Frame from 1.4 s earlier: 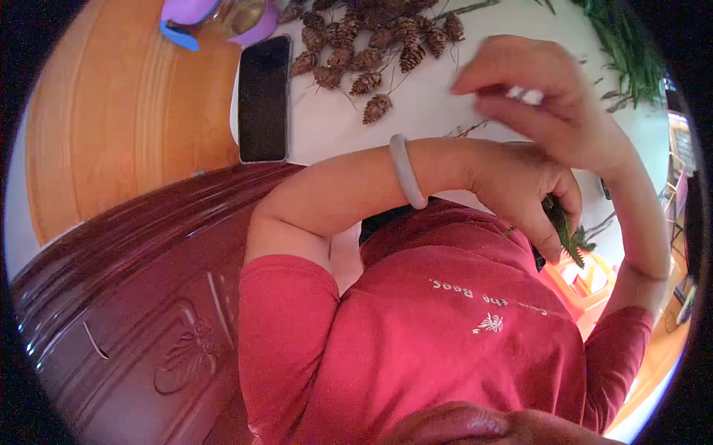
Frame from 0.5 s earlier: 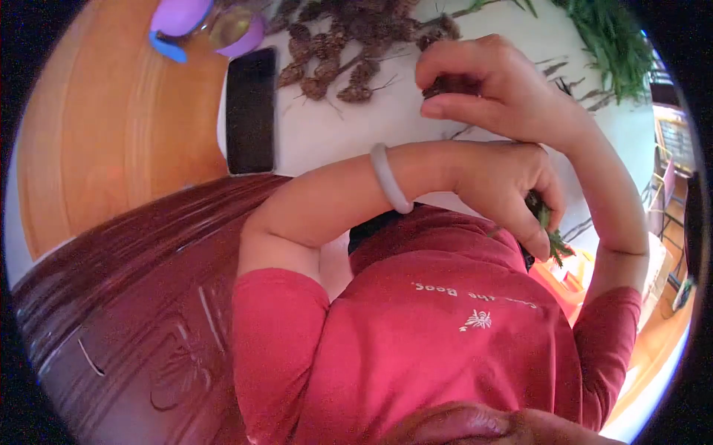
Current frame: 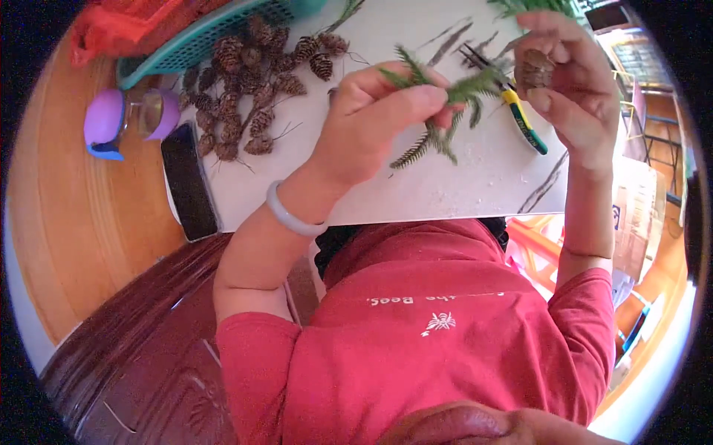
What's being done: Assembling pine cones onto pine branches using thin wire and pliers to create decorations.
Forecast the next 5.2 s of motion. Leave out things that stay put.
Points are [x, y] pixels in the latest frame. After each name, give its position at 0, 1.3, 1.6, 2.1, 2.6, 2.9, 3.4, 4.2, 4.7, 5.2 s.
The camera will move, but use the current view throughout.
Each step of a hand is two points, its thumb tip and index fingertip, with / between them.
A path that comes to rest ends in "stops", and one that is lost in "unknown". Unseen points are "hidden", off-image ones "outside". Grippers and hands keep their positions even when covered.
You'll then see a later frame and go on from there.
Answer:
green pine branch: [446, 98] [458, 49] [452, 47] [461, 55] [471, 56] [474, 54] [478, 56] [476, 55] [481, 53] [483, 61]
wired brown pine cone: [535, 70] [509, 62] [498, 61] [505, 66] [512, 71] [513, 68] [513, 69] [505, 64] stops
left hand: [441, 101]/[453, 100] [445, 46]/[450, 42] [447, 51]/[444, 42] [454, 59]/[453, 46] [463, 65]/[457, 48] [464, 64]/[456, 45] [466, 68]/[462, 48] [462, 65]/[462, 47] [468, 69]/[462, 49] [472, 80]/[472, 67]
right hand: [541, 99]/[537, 42] [509, 85]/[495, 65] [496, 88]/[482, 71] [496, 82]/[492, 68] [496, 86]/[496, 77] [496, 83]/[496, 77] [496, 83]/[497, 78] [492, 92]/[499, 59] [499, 86]/[496, 55] [490, 87]/[486, 51]

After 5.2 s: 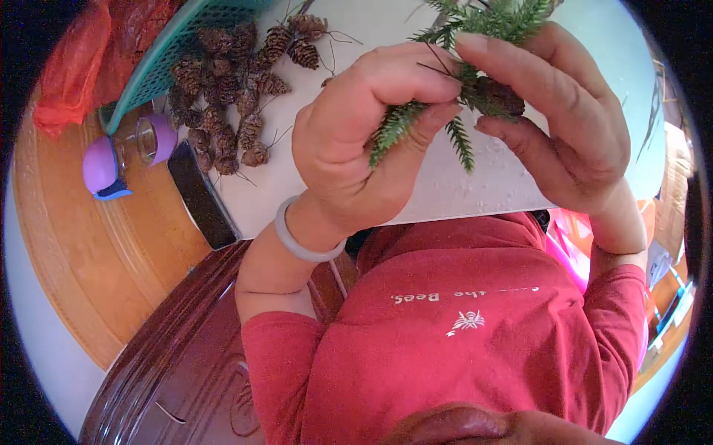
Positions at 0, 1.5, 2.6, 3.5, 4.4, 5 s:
green pine branch: [468, 67] [430, 64] [450, 79] [446, 85] [375, 87] [336, 58]
wired brown pine cone: [497, 99] [456, 84] [476, 117] [473, 121] [459, 125] [470, 115]
left hand: [450, 107]/[443, 88] [419, 90]/[412, 70] [432, 154]/[421, 107] [421, 149]/[410, 116] [338, 141]/[317, 93] [330, 104]/[317, 50]
right hand: [486, 116]/[466, 53] [444, 103]/[421, 42] [472, 147]/[476, 52] [471, 161]/[481, 37] [474, 144]/[443, 74] [473, 140]/[443, 70]

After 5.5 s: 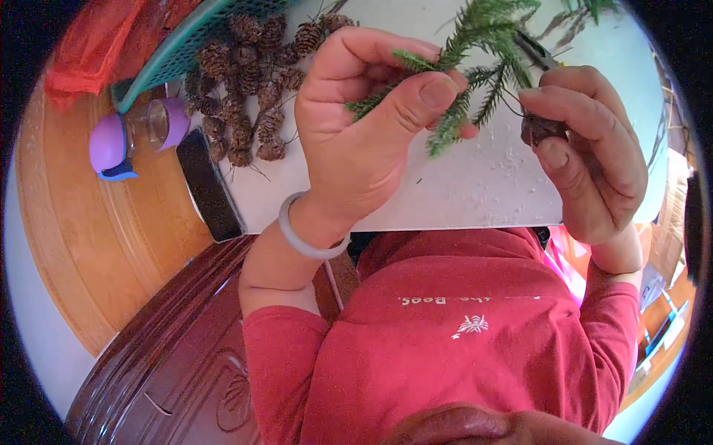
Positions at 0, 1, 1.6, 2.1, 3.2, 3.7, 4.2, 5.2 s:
green pine branch: [459, 61] [494, 102] [515, 104] [563, 113] [487, 263] [431, 242] [430, 234] [425, 257]
wired brown pine cone: [543, 129] [524, 124] [530, 158] [563, 204] [462, 321] [427, 290] [423, 276] [426, 303]
yellow-green handled pliers: [571, 85] [571, 85] [571, 85] [571, 85] [579, 114] [570, 259] [542, 253] [552, 200]
left hand: [435, 87]/[428, 50] [482, 135]/[469, 110] [493, 145]/[484, 136] [541, 172]/[521, 168] [459, 267]/[388, 251] [421, 241]/[350, 250] [424, 250]/[391, 253] [431, 280]/[375, 220]
right hand: [545, 154]/[527, 99] [516, 146]/[505, 76] [511, 170]/[518, 114] [542, 218]/[584, 135] [613, 181]/[605, 114] [598, 326]/[591, 273] [561, 334]/[560, 275] [566, 268]/[562, 200]

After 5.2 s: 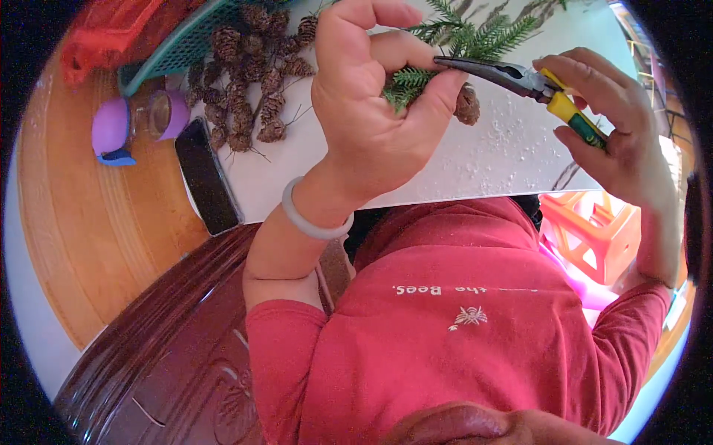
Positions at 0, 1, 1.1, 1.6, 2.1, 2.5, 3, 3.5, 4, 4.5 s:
green pine branch: [457, 47] [463, 36] [471, 31] [484, 40] [484, 64] [492, 70] [499, 86] [489, 50] [442, 33] [505, 120]
wired brown pine cone: [467, 105] [473, 83] [474, 85] [469, 91] [462, 103] [461, 96] [461, 107] [457, 75] [454, 106] [448, 147]
yellow-green handled pliers: [540, 87] [545, 94] [546, 97] [603, 104] [560, 88] [569, 81] [539, 58] [539, 49] [538, 89] [570, 100]
left hand: [466, 64]/[417, 28] [457, 57]/[449, 50] [462, 56]/[455, 51] [458, 52]/[451, 53] [455, 56]/[448, 55] [466, 50]/[464, 46] [460, 53]/[463, 39] [466, 37]/[457, 28] [424, 39]/[435, 34] [470, 78]/[468, 63]
right hand: [571, 137]/[543, 64] [565, 156]/[555, 85] [564, 160]/[551, 89] [614, 167]/[601, 86] [599, 148]/[576, 72] [606, 140]/[581, 66] [589, 111]/[534, 32] [572, 93]/[536, 31] [566, 170]/[533, 93] [593, 166]/[570, 69]

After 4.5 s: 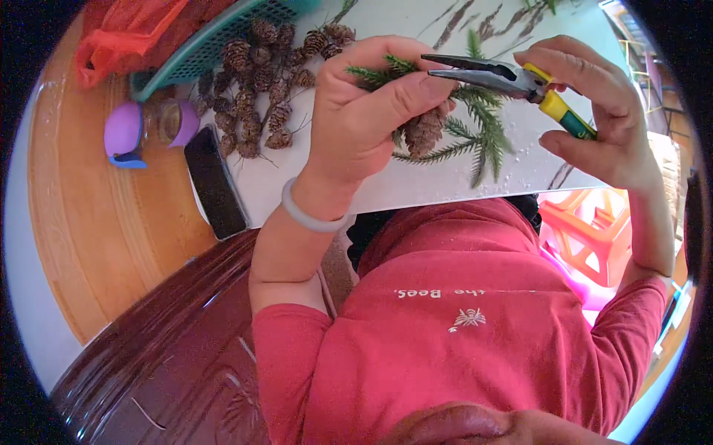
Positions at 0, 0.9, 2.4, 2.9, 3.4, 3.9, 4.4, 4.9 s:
green pine branch: [468, 106] [448, 116] [433, 137] [454, 103] [436, 118] [438, 84] [459, 96] [423, 83]
wired brown pine cone: [423, 130] [404, 137] [433, 174] [431, 139] [428, 102] hidden hidden hidden
yellow-green handled pliers: [529, 86] [517, 82] [523, 120] [539, 119] [522, 121] [523, 108] [526, 110] [507, 108]
left hand: [436, 75]/[436, 64] [420, 88]/[424, 74] [417, 88]/[444, 84] [469, 126]/[456, 103] [415, 60]/[402, 52] [430, 82]/[432, 62] [460, 85]/[459, 75] [438, 76]/[432, 72]
right hand: [560, 141]/[525, 59] [553, 148]/[506, 62] [548, 170]/[522, 100] [551, 176]/[538, 104] [537, 175]/[521, 110] [534, 159]/[528, 100] [542, 154]/[532, 102] [527, 150]/[518, 100]

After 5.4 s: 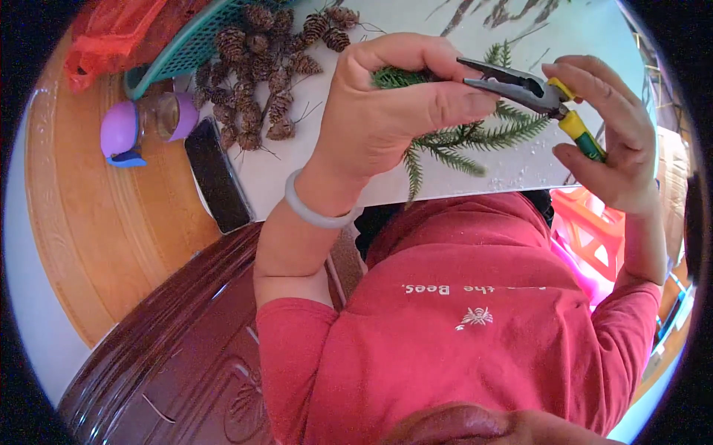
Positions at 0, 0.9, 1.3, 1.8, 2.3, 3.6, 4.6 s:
green pine branch: [462, 128] [455, 162] [450, 144] [433, 80] [462, 118] [459, 145] [451, 78]
wired brown pine cone: hidden hidden hidden hidden hidden [424, 89] [388, 64]
yellow-green handled pliers: [548, 98] [544, 113] [545, 110] [533, 109] [532, 90] [550, 117] [571, 45]
left hand: [481, 101]/[466, 83] [463, 143]/[469, 117] [474, 126]/[466, 101] [458, 63]/[449, 58] [479, 84]/[464, 71] [471, 79]/[470, 106] [439, 34]/[431, 34]
right hand: [576, 149]/[555, 72] [571, 154]/[540, 77] [565, 160]/[537, 90] [544, 175]/[528, 98] [560, 139]/[535, 71] [560, 178]/[550, 101] [602, 70]/[594, 14]

